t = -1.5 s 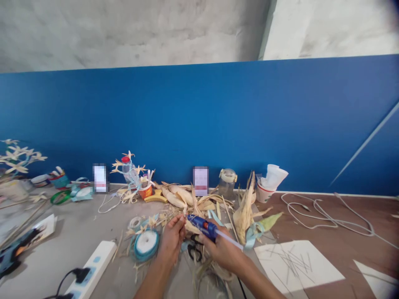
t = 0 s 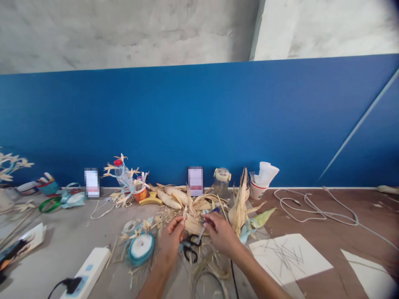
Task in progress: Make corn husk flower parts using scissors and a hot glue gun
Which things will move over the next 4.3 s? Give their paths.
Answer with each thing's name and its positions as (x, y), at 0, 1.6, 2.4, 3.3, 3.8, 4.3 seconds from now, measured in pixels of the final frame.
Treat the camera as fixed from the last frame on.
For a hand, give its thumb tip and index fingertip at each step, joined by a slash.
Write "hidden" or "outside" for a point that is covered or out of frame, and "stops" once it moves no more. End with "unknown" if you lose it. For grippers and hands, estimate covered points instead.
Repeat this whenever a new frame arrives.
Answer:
small corn husk petal: (185, 213) (198, 223) stops
left hand: (185, 220)/(187, 220) (197, 229)/(197, 233) stops
right hand: (207, 224)/(202, 218) (197, 227)/(198, 230) (197, 229)/(199, 231) (197, 228)/(198, 230) (198, 228)/(199, 228) (200, 219)/(204, 228)

